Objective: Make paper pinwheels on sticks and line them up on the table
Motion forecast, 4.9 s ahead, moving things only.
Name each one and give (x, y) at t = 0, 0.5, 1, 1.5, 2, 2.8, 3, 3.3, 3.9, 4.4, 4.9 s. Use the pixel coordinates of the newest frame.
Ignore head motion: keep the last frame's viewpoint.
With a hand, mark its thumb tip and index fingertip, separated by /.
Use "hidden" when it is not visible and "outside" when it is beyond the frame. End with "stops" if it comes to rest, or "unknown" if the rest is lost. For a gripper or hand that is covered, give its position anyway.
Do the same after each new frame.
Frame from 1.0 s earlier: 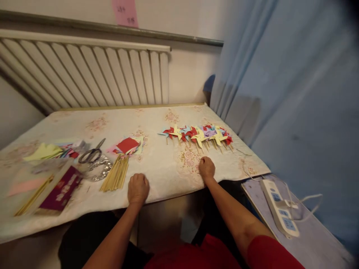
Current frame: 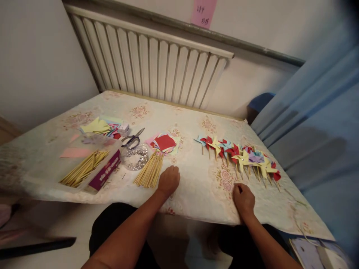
red pinwheel paper square: (165, 142) (165, 142) (165, 142) (163, 142) (163, 141) (179, 132) (184, 136) (182, 148) (181, 154) stops
left hand: (178, 173)/(176, 174) (180, 174)/(179, 173) (180, 174)/(179, 173) (179, 174)/(179, 172) (179, 174)/(180, 173) (179, 171)/(180, 171) (180, 165)/(179, 166) (174, 157)/(176, 158) (175, 157)/(176, 155) (176, 158)/(177, 158) (178, 160)/(180, 158)
right hand: (236, 186)/(234, 185) (184, 152)/(182, 153) (167, 150)/(163, 145) (166, 149)/(163, 147) (168, 144)/(164, 143) (185, 135)/(184, 137) (188, 139)/(189, 139) (187, 151)/(190, 150) (181, 156)/(183, 153) stops

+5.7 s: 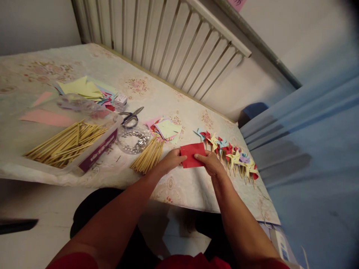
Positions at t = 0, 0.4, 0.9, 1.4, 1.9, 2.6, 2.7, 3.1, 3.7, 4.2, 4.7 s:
red pinwheel paper square: (192, 155) (196, 152) (199, 149) (195, 148) (192, 148) (191, 149) (191, 149) (191, 150) (193, 145) (185, 145) (183, 148)
left hand: (187, 159)/(189, 156) (187, 155)/(184, 151) (187, 157)/(193, 152) (189, 157)/(190, 157) (188, 153)/(185, 156) (186, 154)/(183, 155) (185, 154)/(183, 155) (185, 154)/(183, 155) (183, 145)/(181, 146) (185, 150)/(185, 150) (183, 151)/(180, 152)
right hand: (194, 155)/(194, 153) (196, 152)/(196, 150) (198, 149)/(200, 144) (193, 150)/(194, 147) (191, 152)/(192, 150) (189, 153)/(190, 151) (189, 153)/(190, 151) (188, 153)/(189, 151) (191, 147)/(193, 145) (185, 149)/(187, 146) (182, 151)/(184, 148)

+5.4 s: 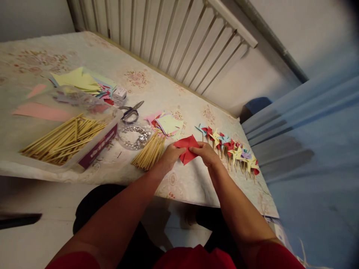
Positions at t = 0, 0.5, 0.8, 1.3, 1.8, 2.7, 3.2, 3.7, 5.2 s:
red pinwheel paper square: (187, 149) (187, 150) (186, 147) (187, 146) (188, 146) (187, 147) (187, 147) (187, 147) (191, 155)
left hand: (190, 150)/(188, 148) (190, 152)/(188, 151) (189, 148)/(188, 148) (187, 147)/(183, 151) (188, 149)/(185, 152) (188, 149)/(185, 153) (189, 149)/(187, 152) (189, 149)/(186, 153) (192, 157)/(193, 156)
right hand: (189, 148)/(189, 149) (188, 149)/(189, 150) (200, 144)/(200, 144) (192, 158)/(189, 153) (190, 151)/(189, 155) (189, 151)/(190, 155) (189, 151)/(191, 156) (188, 151)/(190, 156) (191, 155)/(191, 153)

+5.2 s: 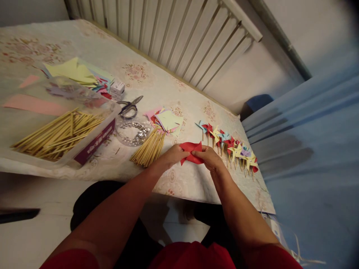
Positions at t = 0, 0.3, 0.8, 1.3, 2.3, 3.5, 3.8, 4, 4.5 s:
red pinwheel paper square: (191, 152) (192, 155) (197, 145) (190, 143) (188, 144) stops
left hand: (192, 154)/(193, 153) (192, 158)/(193, 156) (189, 142)/(191, 144) (189, 146)/(188, 147) stops
right hand: (191, 152)/(191, 150) (191, 155)/(192, 156) (195, 145)/(196, 142) (189, 145)/(189, 145) (191, 157)/(189, 152) (190, 149)/(191, 152) stops

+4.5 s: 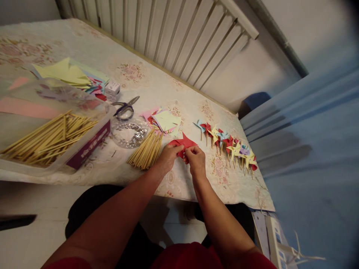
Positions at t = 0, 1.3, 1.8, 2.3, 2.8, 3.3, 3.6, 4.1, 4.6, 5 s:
red pinwheel paper square: (185, 145) (190, 154) stops
left hand: (186, 147)/(184, 148) (190, 156)/(189, 156) (188, 156)/(187, 155) stops
right hand: (186, 150)/(187, 152) (190, 154)/(190, 153) (188, 154)/(188, 152) (188, 154)/(189, 152) (202, 154)/(202, 146) (195, 153)/(195, 152) (192, 154)/(193, 155) stops

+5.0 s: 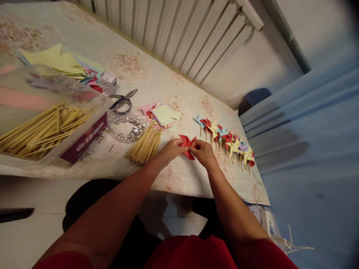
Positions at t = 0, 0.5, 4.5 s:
red pinwheel paper square: (188, 147) (188, 144) (175, 144)
right hand: (190, 148)/(193, 151) (192, 146)/(197, 138) (177, 150)/(180, 152)

